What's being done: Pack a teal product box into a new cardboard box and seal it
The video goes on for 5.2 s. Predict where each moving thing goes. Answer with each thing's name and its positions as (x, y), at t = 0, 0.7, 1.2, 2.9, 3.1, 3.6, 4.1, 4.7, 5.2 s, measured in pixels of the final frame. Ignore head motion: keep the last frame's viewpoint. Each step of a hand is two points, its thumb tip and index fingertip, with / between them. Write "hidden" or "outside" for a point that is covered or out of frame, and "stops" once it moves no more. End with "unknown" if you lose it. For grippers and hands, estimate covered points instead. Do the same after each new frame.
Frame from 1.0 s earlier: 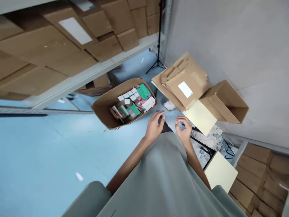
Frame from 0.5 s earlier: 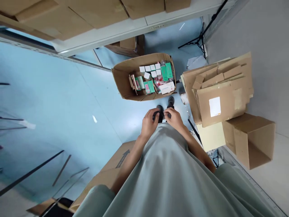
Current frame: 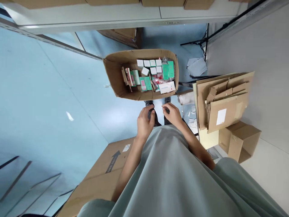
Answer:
teal product box with pink bottle picture: (143, 84) (143, 84) (140, 83) (132, 78) (132, 78) (132, 78) (133, 78) (125, 75) (148, 139)
teal product box with pale mint side: (136, 77) (136, 77) (136, 77) (130, 77) (129, 77) (132, 77) (132, 77) hidden hidden
left hand: (153, 110)/(155, 107) (131, 91)/(131, 91) (135, 85)/(133, 85) (132, 84)/(131, 85) (131, 84)/(130, 85) (136, 86)/(135, 86) (138, 88)/(138, 88) (131, 93)/(133, 93) (135, 99)/(136, 103)
right hand: (164, 109)/(161, 108) (139, 91)/(138, 87) (136, 83)/(134, 78) (128, 72)/(126, 70) (128, 72)/(125, 70) (134, 76)/(133, 72) (138, 80)/(136, 78) (132, 89)/(130, 83) (154, 121)/(159, 116)

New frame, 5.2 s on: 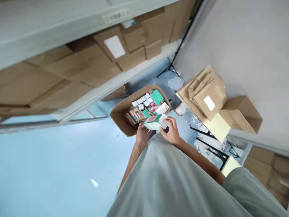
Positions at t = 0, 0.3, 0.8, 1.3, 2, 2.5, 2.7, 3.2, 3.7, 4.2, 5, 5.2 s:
teal product box with pink bottle picture: (155, 123) (213, 148) outside outside outside outside outside outside outside outside outside outside
left hand: (143, 122)/(145, 125) (171, 119)/(172, 121) (224, 165)/(221, 157) (243, 209)/(248, 203) (264, 213)/(253, 210) (269, 213)/(259, 203) (272, 211)/(261, 206) (272, 213)/(263, 202) (273, 210)/(261, 204) (268, 208)/(258, 199) (267, 209)/(257, 198) (266, 202)/(256, 197)
right hand: (161, 127)/(162, 121) (189, 145)/(195, 138) (240, 192)/(248, 193) outside outside outside outside outside outside outside outside outside

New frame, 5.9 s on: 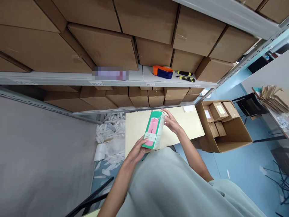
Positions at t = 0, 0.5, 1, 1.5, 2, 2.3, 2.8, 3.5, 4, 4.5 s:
teal product box with pink bottle picture: (154, 130) (158, 129) (158, 129) (153, 125) (153, 127) (160, 124) (152, 137) (135, 124) (136, 122) (136, 122)
left hand: (149, 139)/(152, 134) (156, 138)/(151, 128) (153, 139)/(151, 129) (150, 127)/(152, 126) (150, 132)/(153, 131) (151, 128)/(149, 129) (146, 132)/(143, 134) (131, 133)/(130, 134) (120, 142)/(120, 142) outside
right hand: (162, 117)/(160, 111) (159, 116)/(160, 114) (162, 116)/(162, 114) (148, 137)/(150, 127) (147, 135)/(151, 126) (168, 111)/(168, 116) (159, 133)/(160, 137) (135, 115)/(133, 113) (138, 123)/(139, 121) (133, 182)/(133, 179)

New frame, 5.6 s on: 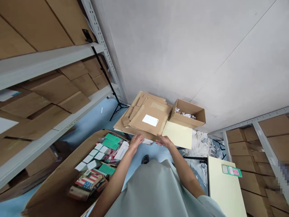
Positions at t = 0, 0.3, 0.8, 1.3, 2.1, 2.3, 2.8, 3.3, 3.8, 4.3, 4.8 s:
small brown cardboard box with white label: (150, 118) (150, 118) (148, 115) (187, 104) (248, 207) (245, 213) (257, 216) (259, 216) (256, 211) (255, 211) (253, 209)
left hand: (145, 134)/(142, 134) (146, 133)/(143, 134) (144, 121)/(142, 122) (180, 119)/(176, 118) (250, 187)/(248, 182) (247, 190)/(248, 189) (255, 193)/(249, 190) (254, 193)/(250, 192) (252, 198)/(248, 195) (248, 198)/(253, 189) (248, 194)/(244, 188)
right hand: (156, 134)/(158, 138) (157, 133)/(159, 137) (159, 130)/(161, 134) (213, 138)/(208, 139) outside outside outside outside outside outside outside

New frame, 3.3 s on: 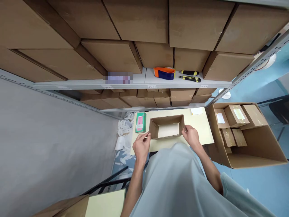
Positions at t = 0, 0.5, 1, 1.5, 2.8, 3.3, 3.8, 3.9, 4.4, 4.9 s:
orange and blue tape dispenser: (164, 73) (164, 73) (164, 73) (164, 73) (164, 73) (164, 73) (161, 72) (161, 72) (162, 117) (161, 130)
left hand: (149, 134)/(150, 133) (155, 135)/(155, 133) (157, 131)/(148, 121) (154, 129)/(151, 127) (158, 126)/(157, 124) (158, 100)/(158, 97) (161, 81)/(162, 77) (160, 86)/(162, 82) (164, 126)/(163, 125) (165, 138)/(163, 137)
right hand: (183, 129)/(182, 130) (172, 135)/(172, 130) (173, 127)/(176, 117) (175, 126)/(175, 124) (175, 121)/(176, 120) (168, 93)/(170, 88) (164, 77)/(164, 73) (166, 78)/(165, 73) (165, 125)/(166, 121) (162, 140)/(164, 134)

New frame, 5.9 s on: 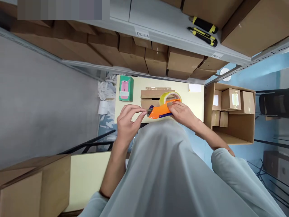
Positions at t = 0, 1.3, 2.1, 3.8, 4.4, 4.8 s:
orange and blue tape dispenser: (163, 108) (153, 110) (160, 98) (161, 99) (171, 96) (194, 95)
left hand: (145, 111)/(145, 111) (139, 112)/(141, 114) (138, 100)/(137, 101) (146, 98)/(146, 100) stops
right hand: (168, 113)/(166, 112) (159, 119)/(164, 116) (165, 103)/(170, 101) (164, 104)/(168, 101) (171, 102)/(176, 101) (195, 99)/(197, 98)

